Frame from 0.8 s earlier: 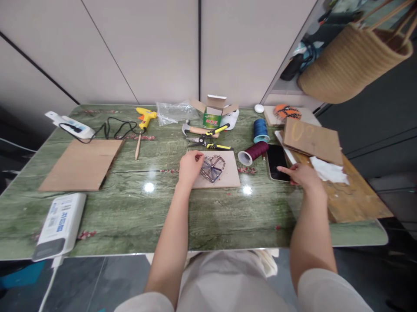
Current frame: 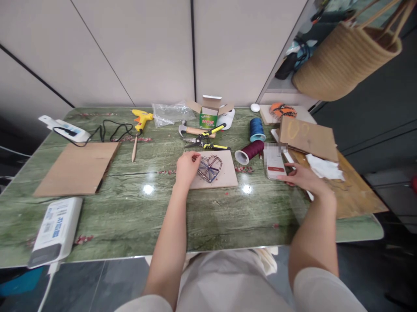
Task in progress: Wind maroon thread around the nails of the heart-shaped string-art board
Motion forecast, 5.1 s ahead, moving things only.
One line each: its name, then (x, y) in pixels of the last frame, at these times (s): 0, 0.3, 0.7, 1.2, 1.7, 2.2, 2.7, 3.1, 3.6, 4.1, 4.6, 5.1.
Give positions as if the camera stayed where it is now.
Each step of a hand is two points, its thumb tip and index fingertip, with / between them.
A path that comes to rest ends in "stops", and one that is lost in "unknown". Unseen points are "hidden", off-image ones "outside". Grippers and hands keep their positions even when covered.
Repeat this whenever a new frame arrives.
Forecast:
right hand: (277, 177)/(283, 166) (277, 174)/(283, 167) (282, 172)/(284, 167) (284, 165)/(285, 166) (278, 178)/(284, 166) unknown

